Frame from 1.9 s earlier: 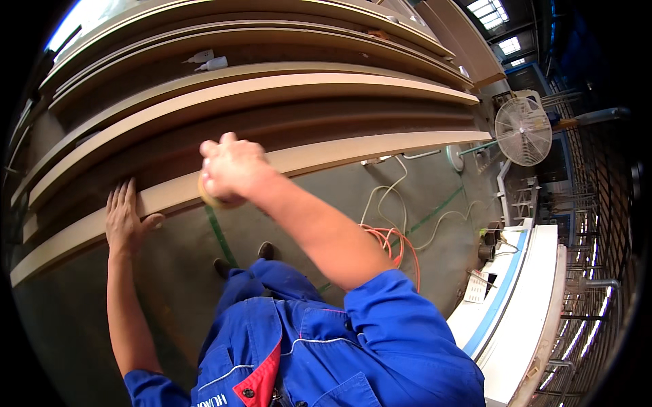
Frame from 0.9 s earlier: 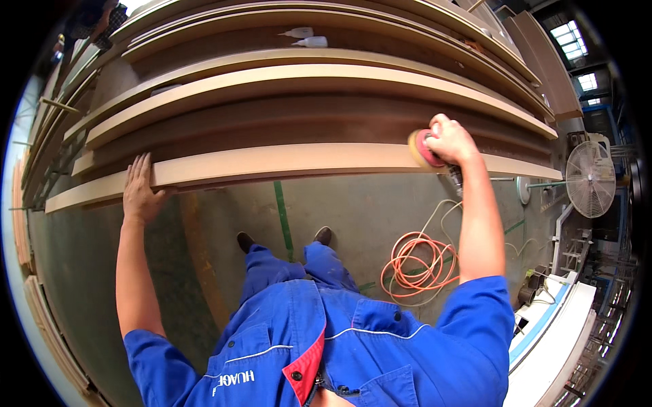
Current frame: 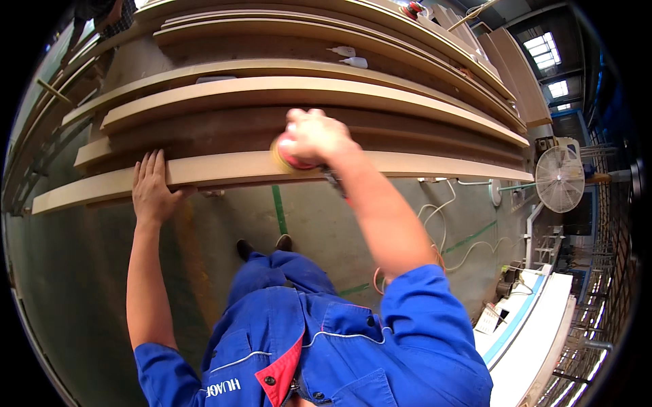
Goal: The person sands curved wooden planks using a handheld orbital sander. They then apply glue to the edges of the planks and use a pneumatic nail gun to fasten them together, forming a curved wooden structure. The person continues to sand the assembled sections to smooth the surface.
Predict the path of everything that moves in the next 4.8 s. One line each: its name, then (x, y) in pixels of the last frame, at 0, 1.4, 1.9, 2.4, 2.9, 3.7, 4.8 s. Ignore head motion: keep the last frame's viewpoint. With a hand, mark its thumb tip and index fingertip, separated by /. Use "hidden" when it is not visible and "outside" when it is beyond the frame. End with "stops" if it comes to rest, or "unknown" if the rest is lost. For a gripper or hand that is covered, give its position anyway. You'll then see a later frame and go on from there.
pneumatic orbital sander: (292, 153) (164, 193) (374, 169) (287, 169) (118, 183) (282, 194) (267, 259)
left hand: (187, 187)/(158, 150) (132, 200)/(110, 166) (124, 200)/(101, 168) (114, 206)/(94, 174) (100, 206)/(84, 175) (100, 212)/(86, 189) (107, 201)/(91, 170)
right hand: (290, 138)/(295, 124) (163, 176)/(174, 160) (377, 159)/(384, 147) (287, 155)/(297, 141) (111, 174)/(119, 158) (282, 197)/(310, 180) (267, 261)/(286, 247)

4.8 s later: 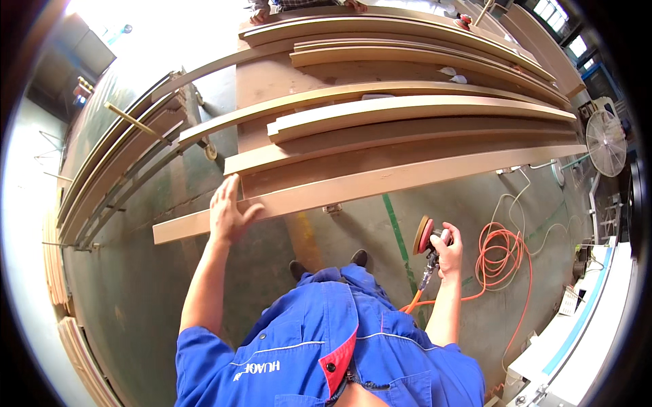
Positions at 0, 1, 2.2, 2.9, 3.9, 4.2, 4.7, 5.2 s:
pneumatic orbital sander: (429, 237) (430, 250) (422, 258) (419, 261) (414, 264) (416, 246) (403, 175) (315, 187)
long wooden plank: (382, 133) (371, 151) (379, 146) (389, 146) (384, 147) stops
left hand: (260, 204)/(231, 175) (203, 202)/(196, 188) (184, 203)/(179, 191) (162, 208)/(155, 196) (206, 182)/(209, 187) (225, 200)/(203, 172) (217, 230)/(209, 207) (219, 231)/(207, 201)
right hand: (432, 238)/(442, 225) (434, 253)/(442, 241) (424, 259)/(433, 248) (421, 262)/(431, 250) (416, 266)/(426, 254) (419, 248)/(433, 231) (405, 173)/(416, 156) (316, 189)/(325, 169)

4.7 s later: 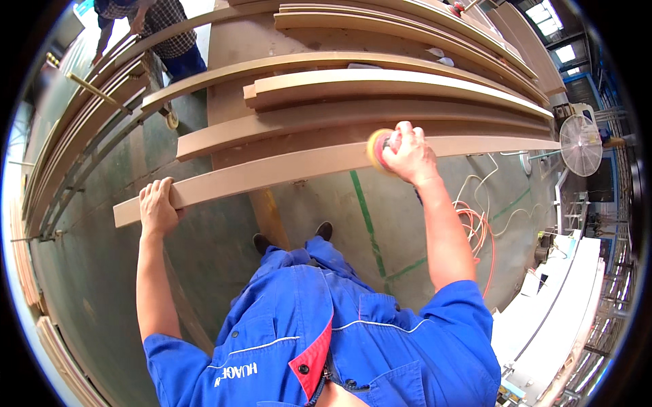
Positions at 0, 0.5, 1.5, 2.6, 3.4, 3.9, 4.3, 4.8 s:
pneumatic orbital sander: (385, 150) (292, 157) (409, 147) (198, 185) (249, 164) (398, 144) (395, 151) (272, 173)
long wooden plank: (351, 156) (364, 156) (367, 155) (326, 163) (352, 159) stops
left hand: (179, 206)/(170, 180) (182, 207)/(169, 174) (258, 194)/(219, 155) (212, 203)/(194, 182) (209, 203)/(192, 183) (200, 203)/(189, 190) (197, 205)/(191, 196) (202, 204)/(199, 192)
right hand: (388, 147)/(400, 131) (293, 159)/(304, 138) (413, 142)/(424, 129) (202, 188)/(204, 163) (253, 167)/(258, 139) (403, 138)/(413, 125) (401, 149)/(410, 133) (275, 177)/(282, 150)

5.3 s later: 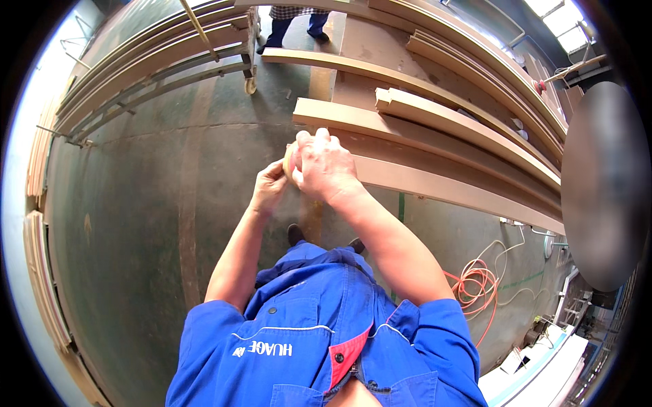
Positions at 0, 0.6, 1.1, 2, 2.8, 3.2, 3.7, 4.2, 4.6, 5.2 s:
pneumatic orbital sander: (294, 163) (397, 170) (484, 193) (488, 204) (458, 190) (516, 211) (498, 200) (522, 210) (552, 224) (543, 237)
long wooden plank: (413, 181) (450, 194) (458, 193) (527, 212) (527, 212) (527, 212) (527, 212) (527, 212) (527, 212) (539, 214)
left hand: (292, 172)/(295, 160) (298, 174)/(297, 159) (354, 181)/(362, 154) (353, 182)/(347, 138) (353, 183)/(346, 138) (431, 197)/(439, 167) (448, 198)/(460, 170) (462, 205)/(476, 176) (488, 213)/(502, 186) (484, 209)/(493, 184)
right hand: (300, 167)/(308, 144) (397, 171)/(412, 152) (489, 190)/(498, 184) (495, 198)/(501, 194) (461, 194)/(473, 183) (521, 209)/(529, 204) (501, 201)/(509, 194) (526, 209)/(532, 207) (553, 223)/(558, 223) (547, 242)/(544, 236)

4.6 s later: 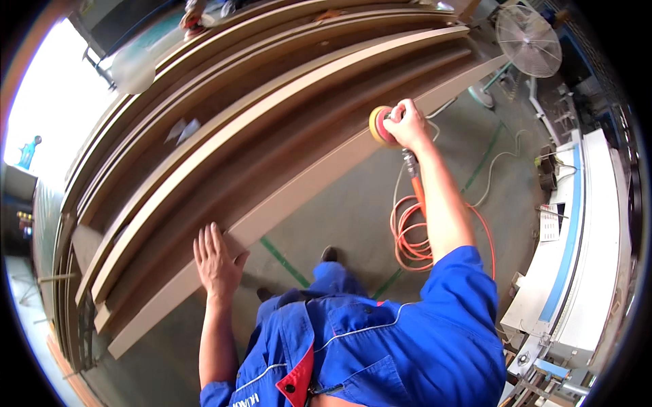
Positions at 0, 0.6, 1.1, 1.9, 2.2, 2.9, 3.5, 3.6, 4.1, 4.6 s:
pneumatic orbital sander: (386, 125) (386, 159) (375, 154) (329, 139) (327, 131) (324, 169) (224, 250) (208, 265) (167, 303) (155, 317)
long wooden plank: (306, 185) (366, 126) (365, 122) (331, 124) (287, 156) (235, 193) stops
left hand: (239, 256)/(209, 228) (231, 257)/(208, 230) (228, 259)/(207, 235) (206, 254)/(190, 233) (202, 244)/(189, 225) (213, 281)/(178, 264) (175, 312)/(147, 298) (174, 314)/(146, 298) (174, 320)/(134, 298) (172, 316)/(129, 298)
right hand: (386, 122)/(399, 110) (405, 155)/(389, 155) (393, 146)/(378, 145) (341, 125)/(339, 136) (341, 117)/(331, 127) (325, 168)/(330, 146) (226, 250)/(224, 225) (209, 265)/(207, 241) (169, 305)/(161, 283) (156, 319)/(147, 297)

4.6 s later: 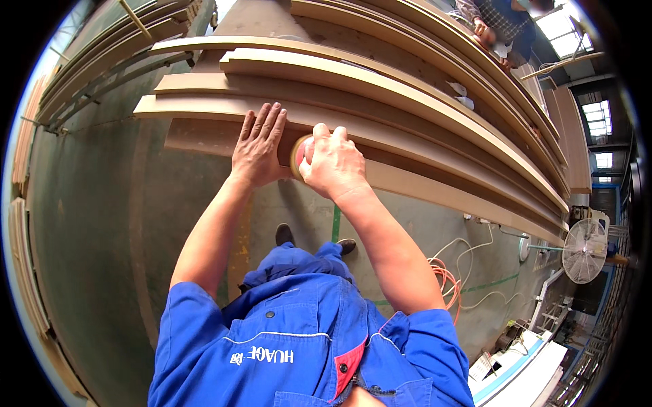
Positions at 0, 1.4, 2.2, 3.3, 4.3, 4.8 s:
pneumatic orbital sander: (304, 158) (321, 159) (387, 173) (396, 170) (498, 211) (496, 211)
left hand: (294, 172)/(282, 109) (294, 173)/(280, 107) (322, 171)/(336, 144) (345, 177)/(362, 147) (370, 185)/(390, 150) (372, 185)/(392, 152)
right hand: (306, 162)/(323, 136) (323, 162)/(343, 140) (390, 174)/(409, 163) (402, 173)/(418, 166) (506, 207)/(512, 205) (501, 209)/(508, 205)

